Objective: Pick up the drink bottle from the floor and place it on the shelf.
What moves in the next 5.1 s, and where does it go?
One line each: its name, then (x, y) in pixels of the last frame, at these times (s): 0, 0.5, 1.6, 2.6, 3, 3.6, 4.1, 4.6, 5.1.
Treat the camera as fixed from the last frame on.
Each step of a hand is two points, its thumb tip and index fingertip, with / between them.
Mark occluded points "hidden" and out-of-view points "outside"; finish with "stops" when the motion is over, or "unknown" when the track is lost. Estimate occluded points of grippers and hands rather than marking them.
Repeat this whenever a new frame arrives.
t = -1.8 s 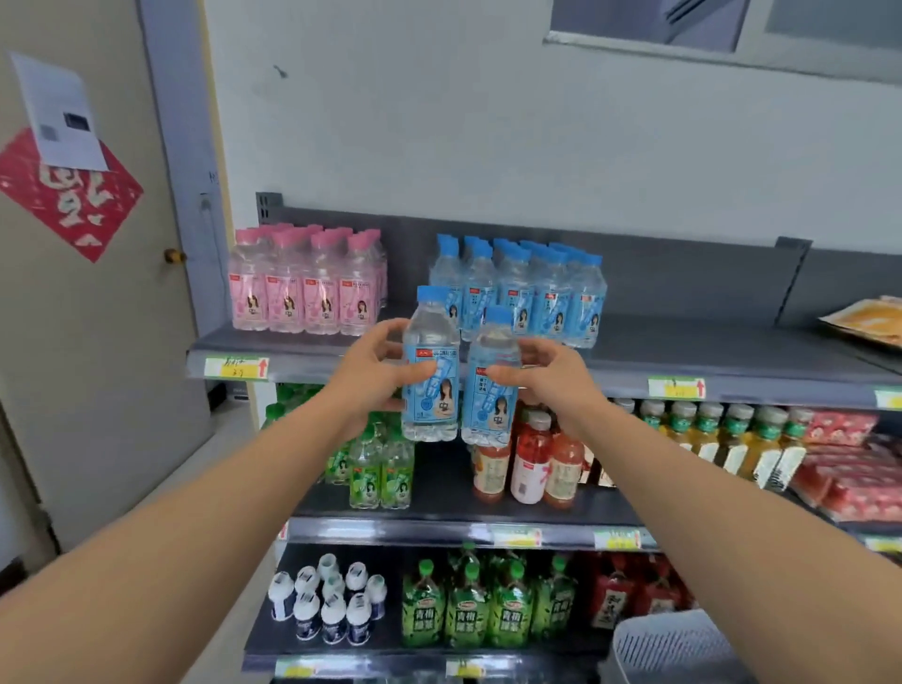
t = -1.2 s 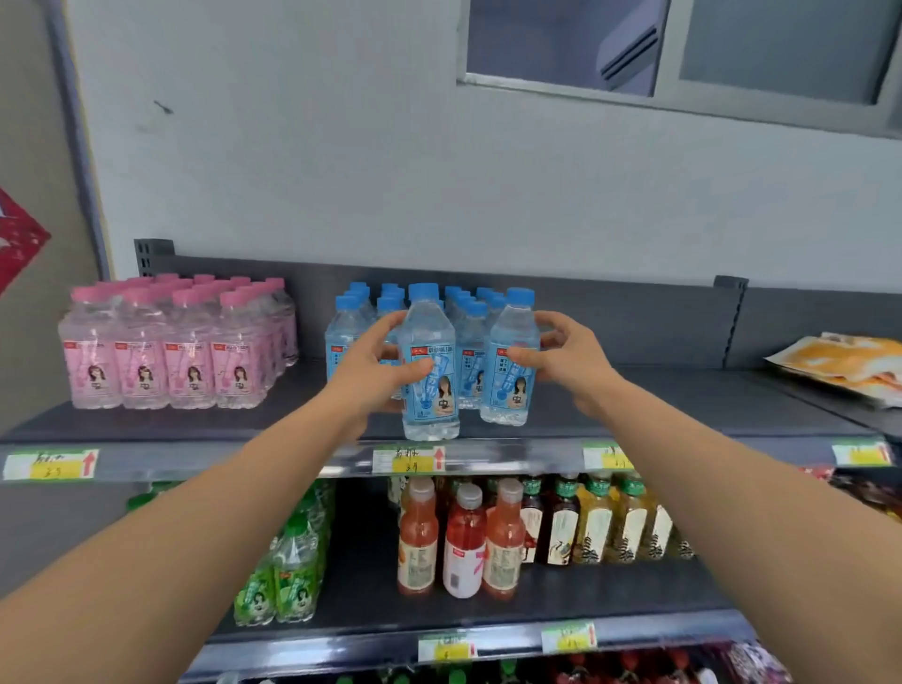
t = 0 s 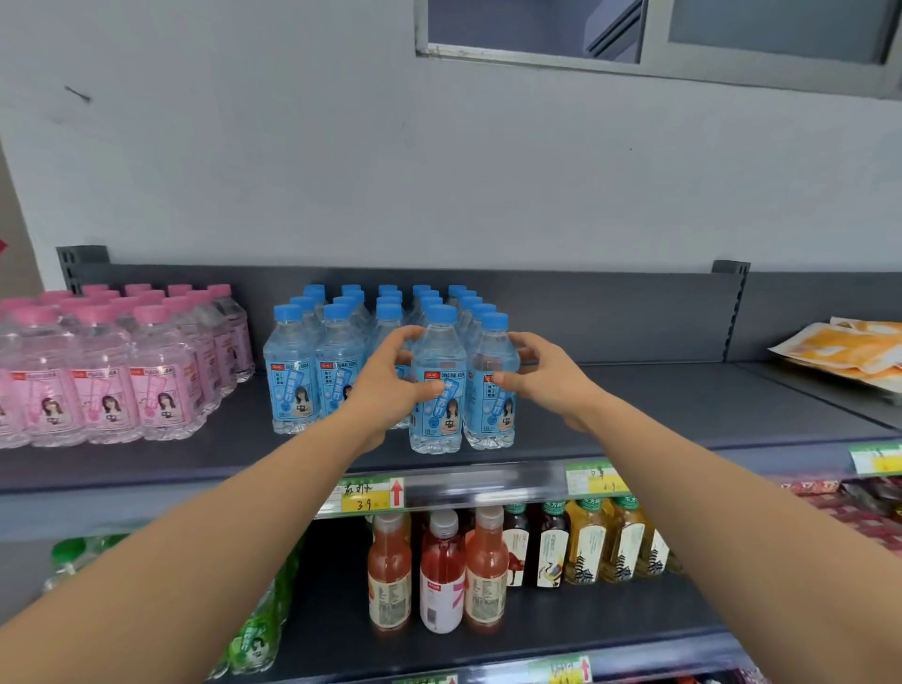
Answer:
blue-capped drink bottle: (411, 479) (411, 479) (411, 479) (411, 479) (411, 479) (411, 479) outside outside outside
left hand: (441, 383)/(429, 330) (440, 388)/(430, 334) (397, 454)/(384, 414) outside outside outside outside outside outside
right hand: (493, 376)/(500, 337) (492, 376)/(498, 340) (508, 446)/(521, 430) outside outside outside outside outside outside

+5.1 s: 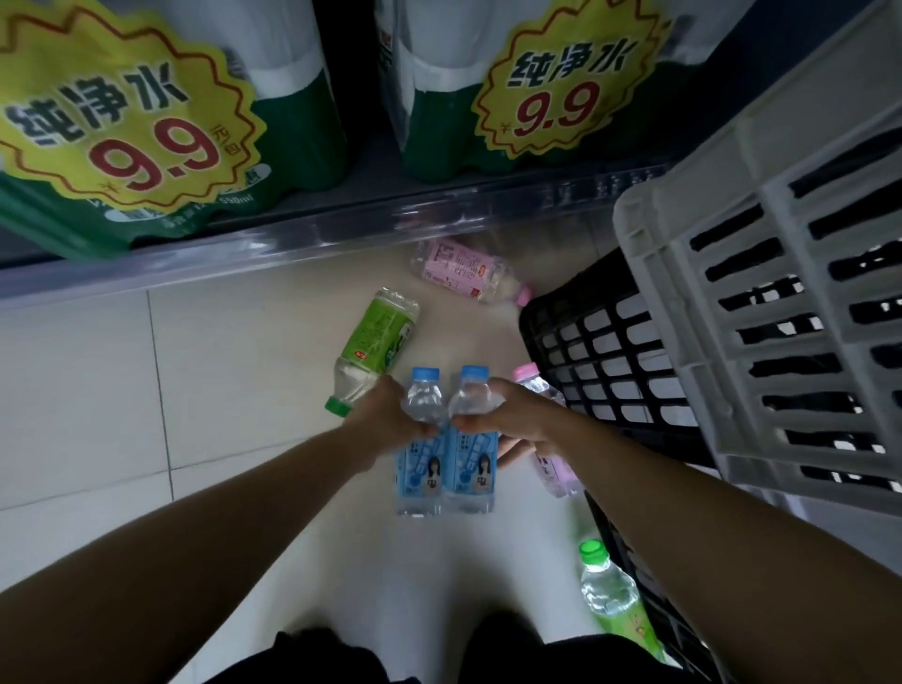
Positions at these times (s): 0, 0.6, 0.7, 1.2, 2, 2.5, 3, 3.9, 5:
blue-capped drink bottle: (421, 444) (205, 665) hidden hidden hidden hidden hidden hidden hidden
blue-capped drink bottle: (472, 441) (464, 506) (474, 520) hidden hidden hidden hidden hidden hidden
left hand: (435, 437)/(408, 396) (330, 630)/(284, 433) unknown
right hand: (455, 426)/(467, 394) (393, 568)/(464, 428) outside/(479, 393) unknown

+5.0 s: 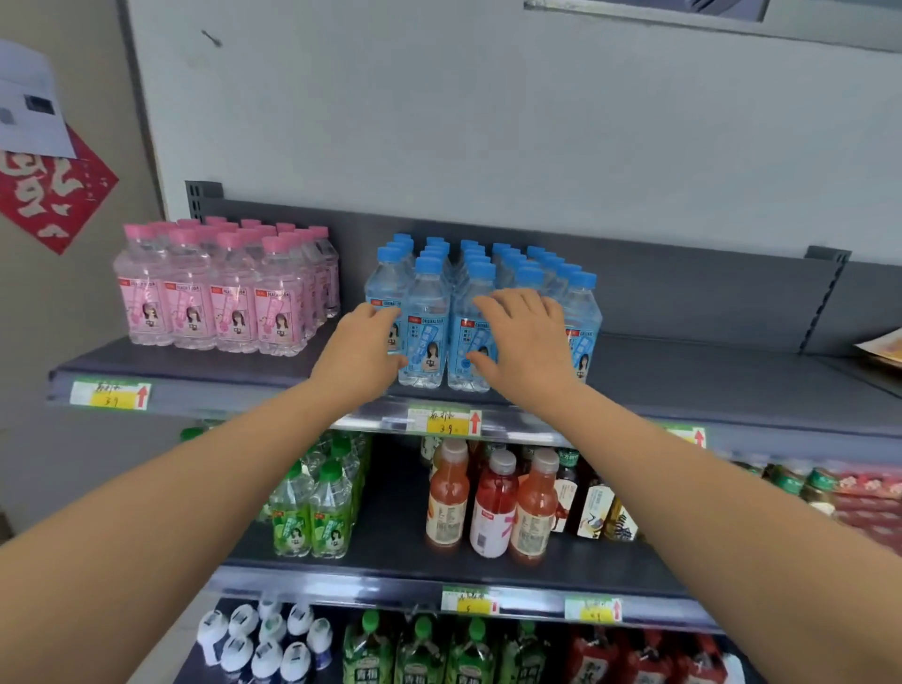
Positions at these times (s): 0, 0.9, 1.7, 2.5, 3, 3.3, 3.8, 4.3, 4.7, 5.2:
left hand: (406, 353)/(397, 302) outside outside outside outside outside outside outside outside outside
right hand: (467, 349)/(475, 294) outside outside outside outside outside outside outside outside outside

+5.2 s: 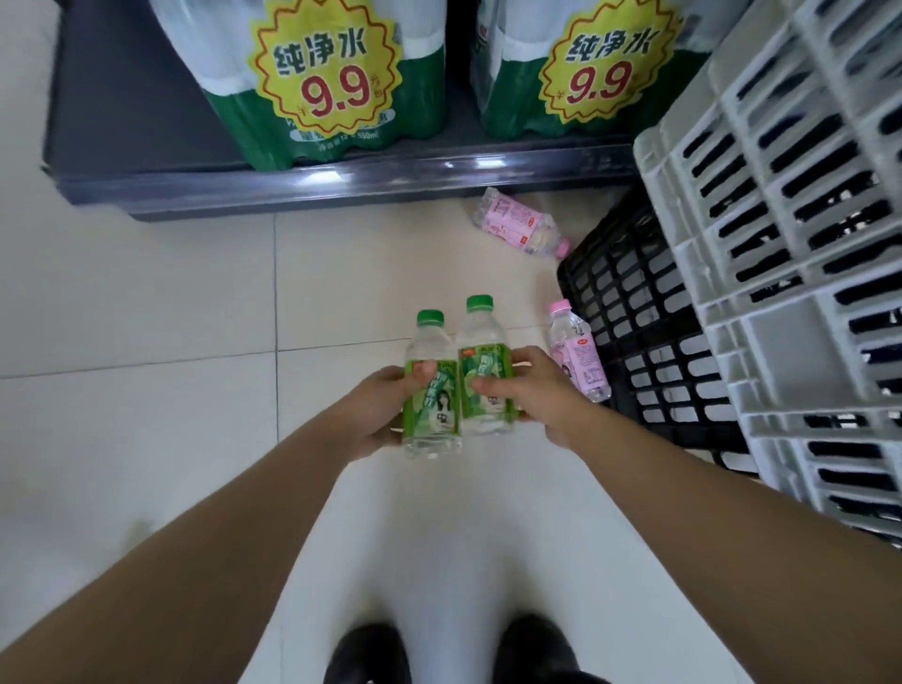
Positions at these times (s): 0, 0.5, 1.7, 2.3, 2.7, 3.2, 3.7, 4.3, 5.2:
green-capped drink bottle: (431, 386) (329, 394) hidden hidden hidden hidden hidden hidden hidden
left hand: (437, 364)/(437, 383) (316, 358)/(302, 360) unknown
right hand: (469, 384)/(497, 361) (442, 427)/(481, 272) unknown

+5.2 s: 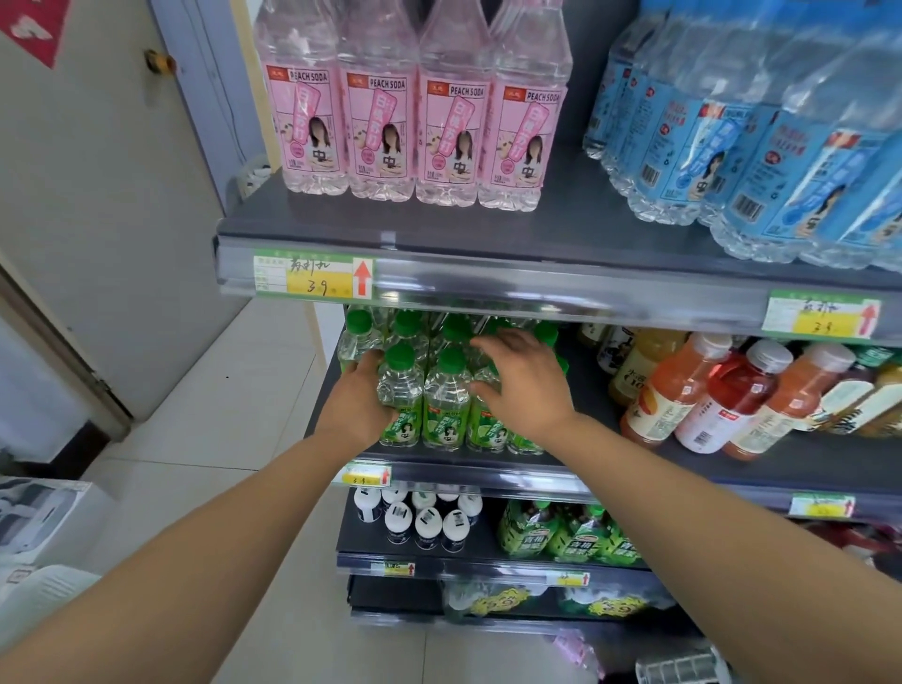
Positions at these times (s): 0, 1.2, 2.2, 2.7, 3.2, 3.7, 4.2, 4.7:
pink peach soda bottle: (576, 652) (576, 652) (576, 652) (582, 653) outside outside outside outside
left hand: (394, 413)/(381, 352) outside outside (559, 662)/(587, 646) outside/(553, 677) outside outside outside/(569, 663)
right hand: (470, 381)/(473, 339) outside outside outside outside outside outside outside/(634, 666)

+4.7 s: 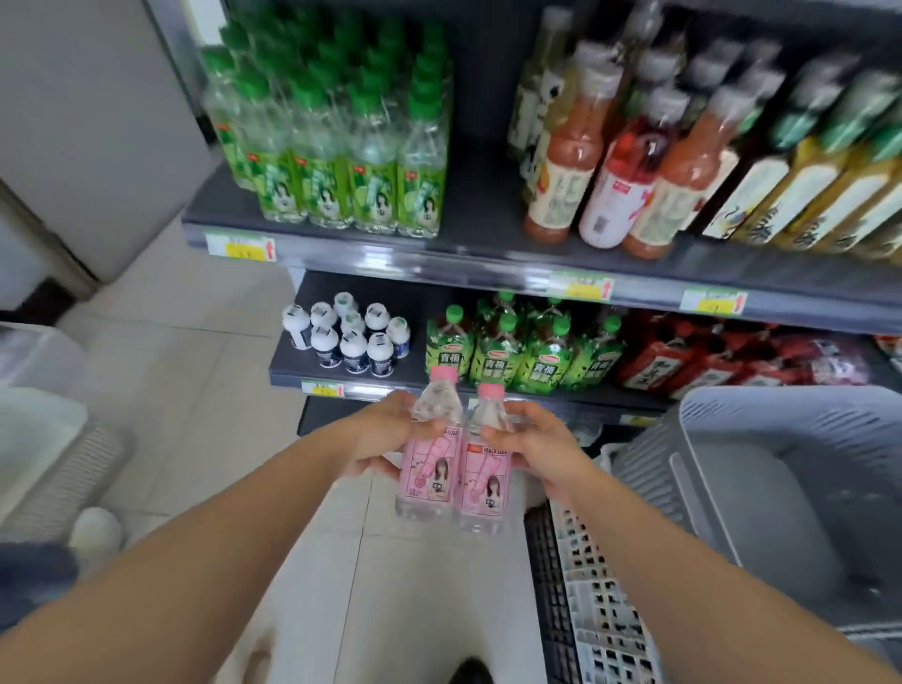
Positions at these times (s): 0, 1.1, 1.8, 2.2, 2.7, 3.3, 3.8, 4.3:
pink peach soda bottle: (431, 444) outside outside outside outside outside outside outside
pink peach soda bottle: (486, 460) outside outside outside outside outside outside outside
left hand: (449, 425)/(430, 409) outside outside outside outside outside outside outside
right hand: (477, 439)/(490, 414) outside outside outside outside outside outside outside

